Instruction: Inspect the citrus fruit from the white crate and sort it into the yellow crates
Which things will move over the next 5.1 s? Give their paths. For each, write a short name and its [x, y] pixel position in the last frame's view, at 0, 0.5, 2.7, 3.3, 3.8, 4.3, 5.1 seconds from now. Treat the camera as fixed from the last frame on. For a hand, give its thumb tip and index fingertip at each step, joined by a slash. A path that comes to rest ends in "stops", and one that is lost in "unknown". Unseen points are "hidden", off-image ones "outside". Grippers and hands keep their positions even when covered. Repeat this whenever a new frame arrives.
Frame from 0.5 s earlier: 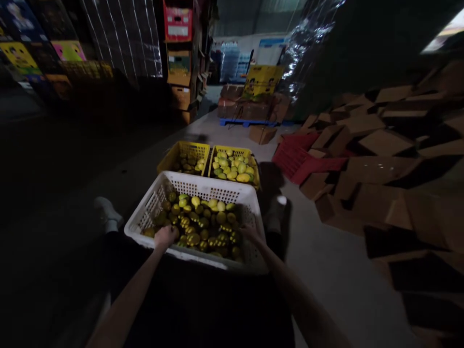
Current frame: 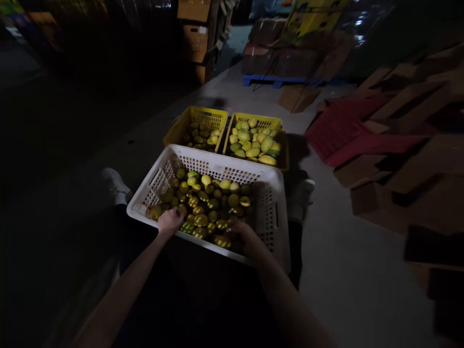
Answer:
yellow lemon: hidden hidden [199, 216] [204, 225] [204, 228] [204, 227] [206, 223]
yellow-green lemon: hidden hidden hidden [228, 233] [230, 238] [230, 236] [205, 222]
left hand: [181, 214]/[178, 216] [182, 213]/[179, 216] [196, 203]/[203, 205] [199, 213]/[209, 212] [199, 215]/[206, 213] [199, 215]/[207, 210] [200, 213]/[207, 215]

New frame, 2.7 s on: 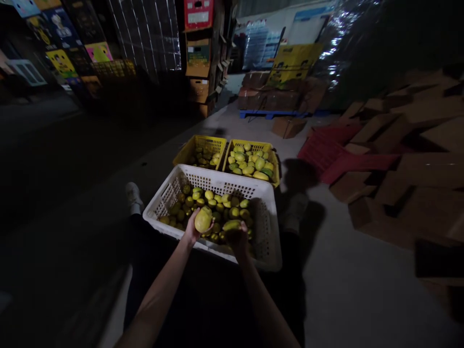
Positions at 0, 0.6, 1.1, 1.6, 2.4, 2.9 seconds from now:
yellow lemon: [203, 219] [207, 228] [207, 230] [207, 230] [209, 227] [210, 225]
yellow-green lemon: hidden [227, 234] [229, 238] [229, 236] [208, 226] hidden
left hand: [200, 208]/[206, 211] [203, 217]/[211, 217] [203, 219]/[208, 218] [203, 219]/[209, 216] [204, 218]/[209, 220] [208, 217]/[213, 216]

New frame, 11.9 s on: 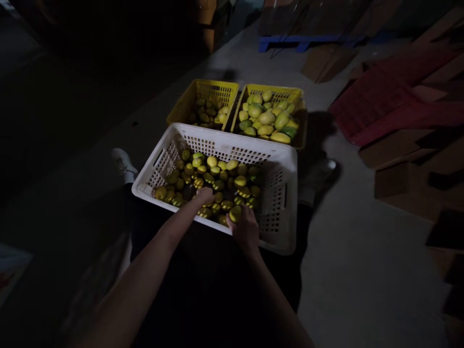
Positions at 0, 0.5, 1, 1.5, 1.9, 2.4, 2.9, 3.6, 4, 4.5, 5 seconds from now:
large yellow lemon: [236, 216] [236, 217] [234, 211] [236, 205] [238, 205] [236, 210] [252, 197] [260, 185] [254, 177] [252, 175] [240, 183]
green-tinged yellow lemon: hidden hidden [210, 185] [177, 200] [184, 191] [189, 204] [196, 194] [230, 177] [217, 163] [211, 165] [212, 173]
right hand: [230, 214]/[237, 205] [231, 216]/[237, 207] [230, 210]/[235, 202] [231, 208]/[236, 203] [231, 209]/[236, 201] [227, 212]/[236, 204] [259, 179]/[248, 182] [275, 165]/[260, 167] [269, 163]/[259, 162] [265, 166]/[251, 167] [224, 192]/[249, 166]

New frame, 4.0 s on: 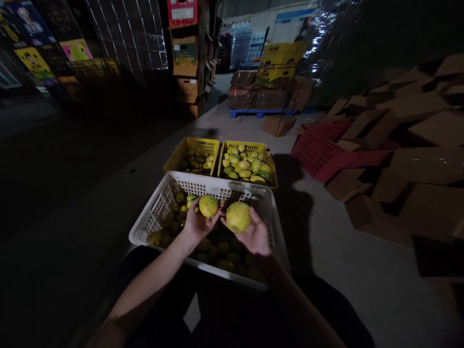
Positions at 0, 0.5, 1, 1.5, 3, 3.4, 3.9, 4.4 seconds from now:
large yellow lemon: [238, 217] [236, 215] [228, 222] [229, 225] hidden [235, 218] [236, 222] [240, 223]
green-tinged yellow lemon: [208, 206] [203, 208] [205, 215] [209, 222] [209, 213] [209, 214] [212, 217] [212, 218]
left hand: [201, 198]/[215, 198] [195, 198]/[208, 203] [199, 200]/[203, 201] [203, 208]/[205, 206] [202, 205]/[213, 205] [204, 204]/[213, 204] [207, 202]/[216, 203] [208, 204]/[218, 209]
right hand: [246, 204]/[239, 204] [244, 208]/[234, 208] [216, 232]/[233, 207] [220, 229]/[226, 212] unknown

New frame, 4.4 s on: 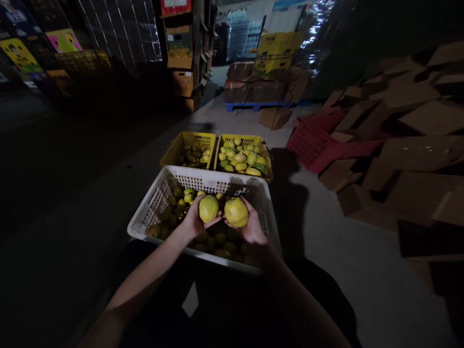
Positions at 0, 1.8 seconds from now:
left hand: [204, 195]/[214, 200] [196, 197]/[205, 195]
right hand: [239, 197]/[233, 201] [241, 207]/[233, 201]

